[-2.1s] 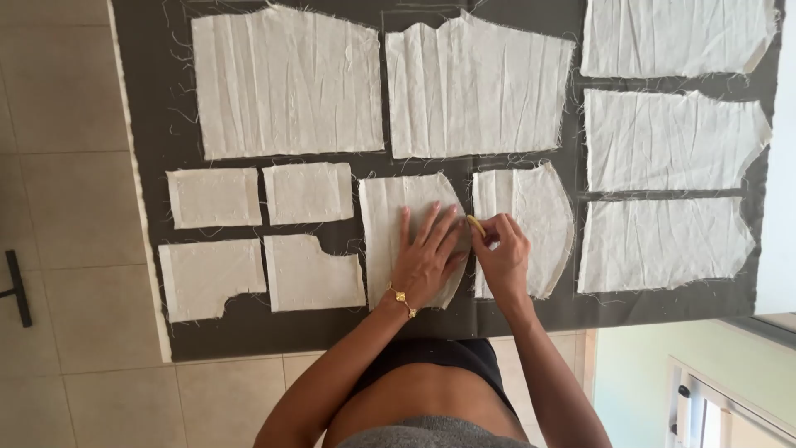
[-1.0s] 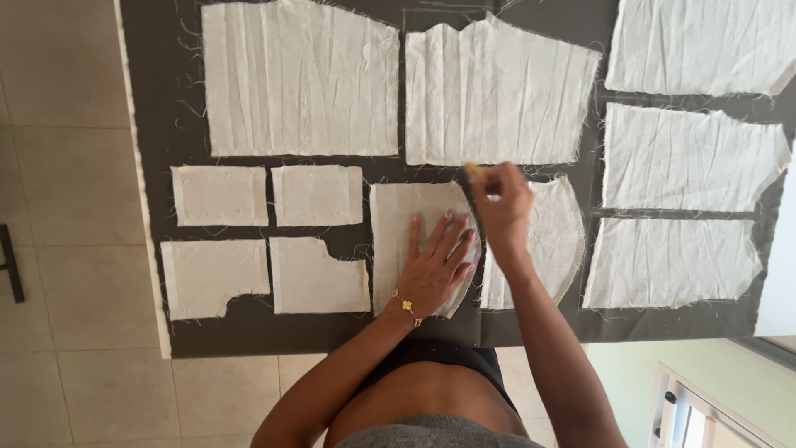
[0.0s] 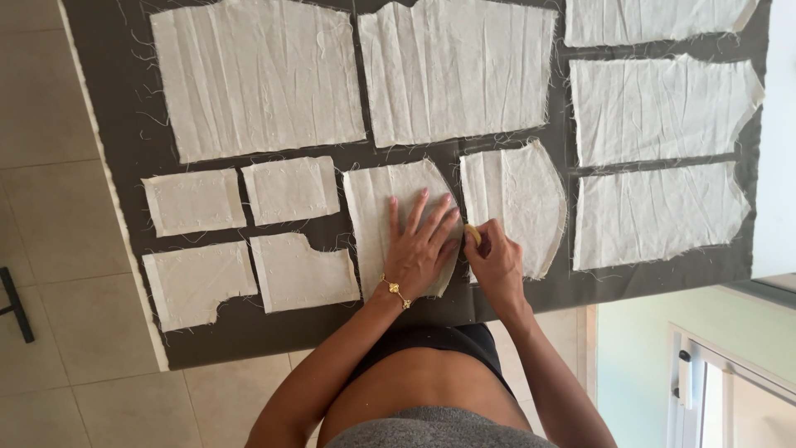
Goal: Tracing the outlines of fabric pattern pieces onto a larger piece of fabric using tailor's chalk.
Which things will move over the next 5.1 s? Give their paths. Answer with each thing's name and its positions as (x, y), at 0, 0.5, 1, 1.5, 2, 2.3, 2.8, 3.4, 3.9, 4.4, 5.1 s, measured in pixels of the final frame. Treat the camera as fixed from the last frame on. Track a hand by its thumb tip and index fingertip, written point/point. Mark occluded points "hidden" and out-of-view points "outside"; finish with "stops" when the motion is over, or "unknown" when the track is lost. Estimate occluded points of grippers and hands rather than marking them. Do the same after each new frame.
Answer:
yellow tailor's chalk: (473, 233) (470, 250) (460, 279) (450, 301) (475, 303) (455, 308) (370, 317) (367, 316) (391, 317) (408, 316) (430, 315)
left hand: (457, 242)/(458, 210) (459, 243)/(458, 211) (460, 246)/(458, 211) (465, 256)/(457, 212) (462, 283)/(455, 230) (423, 271)/(436, 254) (366, 301)/(377, 288) stops
right hand: (469, 237)/(474, 239) (466, 255)/(474, 256) (456, 282)/(463, 283) (447, 306)/(453, 304) (475, 310)/(479, 306) (458, 309)/(457, 306) (377, 316)/(370, 315) (371, 314)/(368, 311) (396, 316)/(392, 313) (416, 317)/(410, 313) (438, 315)/(431, 312)

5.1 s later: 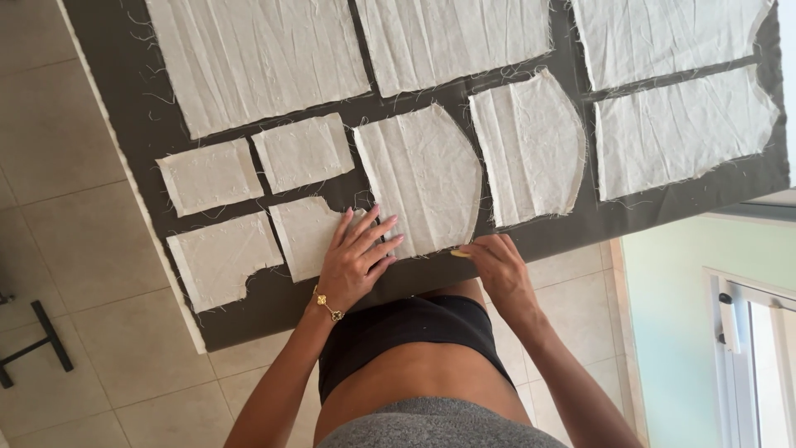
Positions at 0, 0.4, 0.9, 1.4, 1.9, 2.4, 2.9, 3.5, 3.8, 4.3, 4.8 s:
yellow tailor's chalk: (461, 254) (468, 249) (464, 252) (490, 171) (435, 97) (418, 105) (392, 110) (358, 122) (344, 124) (376, 112) (353, 138)
left hand: (397, 255)/(405, 238) (398, 256)/(405, 237) (397, 256)/(405, 238) (412, 232)/(417, 207) (451, 166)/(446, 126) (449, 161)/(442, 125) (447, 160)/(441, 129) (452, 166)/(448, 133) (447, 165)/(445, 128) (377, 177)/(364, 143) (372, 193)/(360, 161)
right hand: (469, 252)/(462, 252) (479, 249)/(469, 248) (473, 251)/(465, 250) (491, 171)/(487, 167) (440, 100)/(435, 94) (423, 106)/(416, 102) (396, 110)/(392, 106) (364, 119)/(360, 119) (352, 120)/(346, 117) (378, 117)/(378, 110) (355, 143)/(354, 131)

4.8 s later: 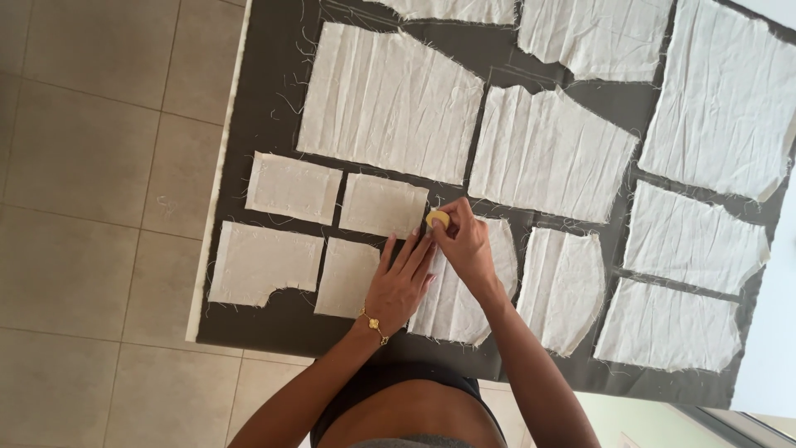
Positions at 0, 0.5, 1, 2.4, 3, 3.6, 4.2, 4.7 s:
yellow tailor's chalk: (437, 219) (439, 206) (454, 226) (432, 269) (428, 283) (423, 309) (415, 338) (480, 370)
left hand: (431, 272)/(437, 244) (432, 273)/(436, 244) (414, 250)/(428, 228) (432, 236)/(436, 214) (438, 251)/(436, 214) stops
right hand: (435, 224)/(440, 214) (438, 209)/(442, 200) (449, 232)/(457, 220) (427, 273)/(435, 268) (424, 290)/(433, 283) (418, 313)/(424, 308) (412, 342)/(419, 336) (474, 375)/(486, 370)

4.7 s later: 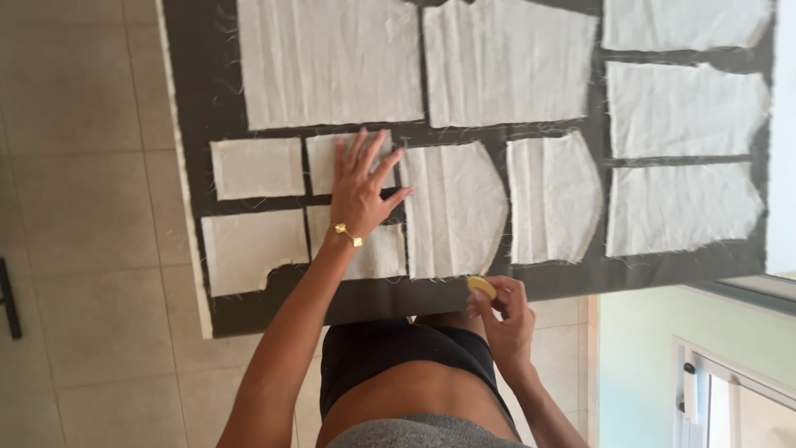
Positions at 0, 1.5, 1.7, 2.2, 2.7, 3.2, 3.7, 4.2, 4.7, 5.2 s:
yellow tailor's chalk: (481, 287) (329, 270) (343, 272) (353, 280) (379, 274) (383, 274) (387, 260) (392, 216) (370, 223) (362, 217)
white fabric piece with curved notch: (371, 251) (371, 251) (371, 251) (371, 251) (360, 246) (353, 245) stops
left hand: (415, 186)/(401, 150) (218, 245)/(196, 245) (214, 243)/(198, 250) (212, 243)/(200, 248) (329, 244)/(309, 244) (319, 237)/(306, 246) (363, 260)/(377, 233) (364, 262)/(378, 236) (361, 257)/(371, 234) (359, 260)/(371, 240)
right hand: (477, 294)/(487, 286) (327, 275)/(322, 246) (338, 275)/(332, 253) (347, 282)/(349, 278) (372, 272)/(378, 270) (374, 272)/(380, 269) (381, 261)/(380, 248) (390, 222)/(386, 212) (371, 226)/(368, 221) (361, 219)/(364, 217)

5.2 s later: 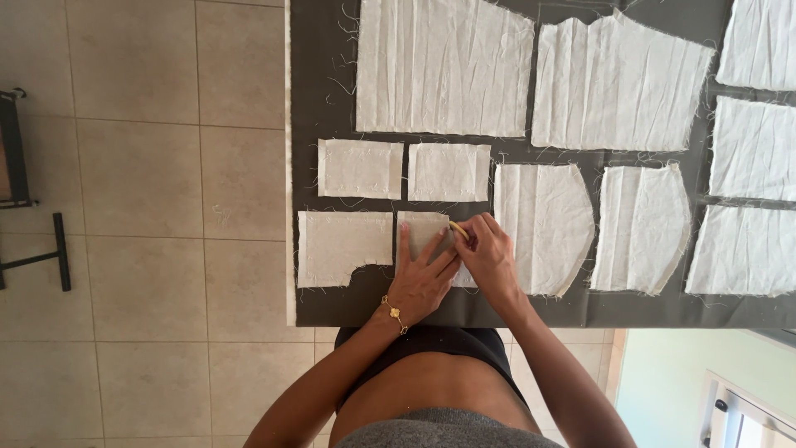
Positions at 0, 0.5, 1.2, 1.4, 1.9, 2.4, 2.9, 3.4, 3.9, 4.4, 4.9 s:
yellow tailor's chalk: (459, 230) (477, 215) (475, 240) (483, 239) (489, 238) (513, 252) (476, 293) (407, 292) stops
left hand: (450, 272)/(464, 253) (452, 271)/(466, 252) (455, 273)/(469, 252) (454, 275)/(472, 253) (458, 274)/(485, 256) (455, 275)/(488, 255) (442, 267)/(459, 260) (405, 274)/(413, 260) (405, 278)/(412, 262) stops
right hand: (457, 232)/(461, 230) (474, 220)/(473, 213) (475, 243)/(471, 236) (483, 241)/(478, 235) (492, 241)/(487, 233) (511, 257)/(515, 249) (480, 295)/(474, 289) (409, 293)/(405, 291) stops

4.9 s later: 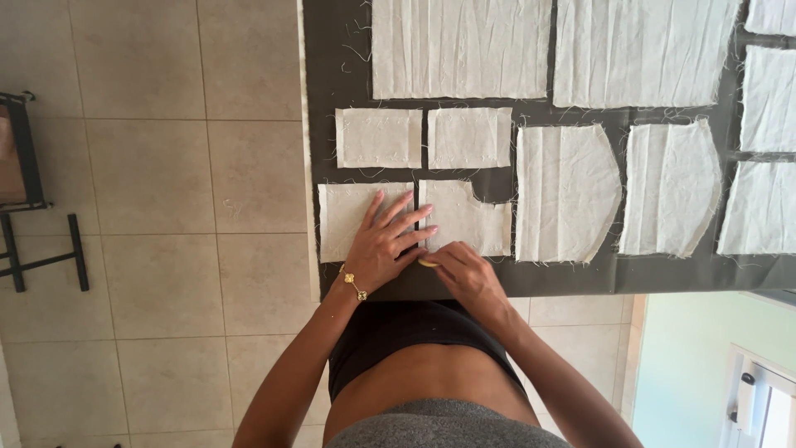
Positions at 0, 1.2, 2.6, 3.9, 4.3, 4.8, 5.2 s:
yellow tailor's chalk: (428, 263) (474, 261) (517, 234) (422, 216) (424, 206) (424, 241) (435, 249)
left hand: (430, 248)/(436, 230) (430, 249)/(439, 230) (438, 263)/(447, 240) (391, 200)/(412, 187) stops
right hand: (433, 264)/(426, 261) (478, 263)/(469, 256) (514, 240)/(515, 228) (418, 222)/(424, 209) (419, 213)/(424, 201) (420, 246)/(424, 236) (429, 259)/(441, 251)

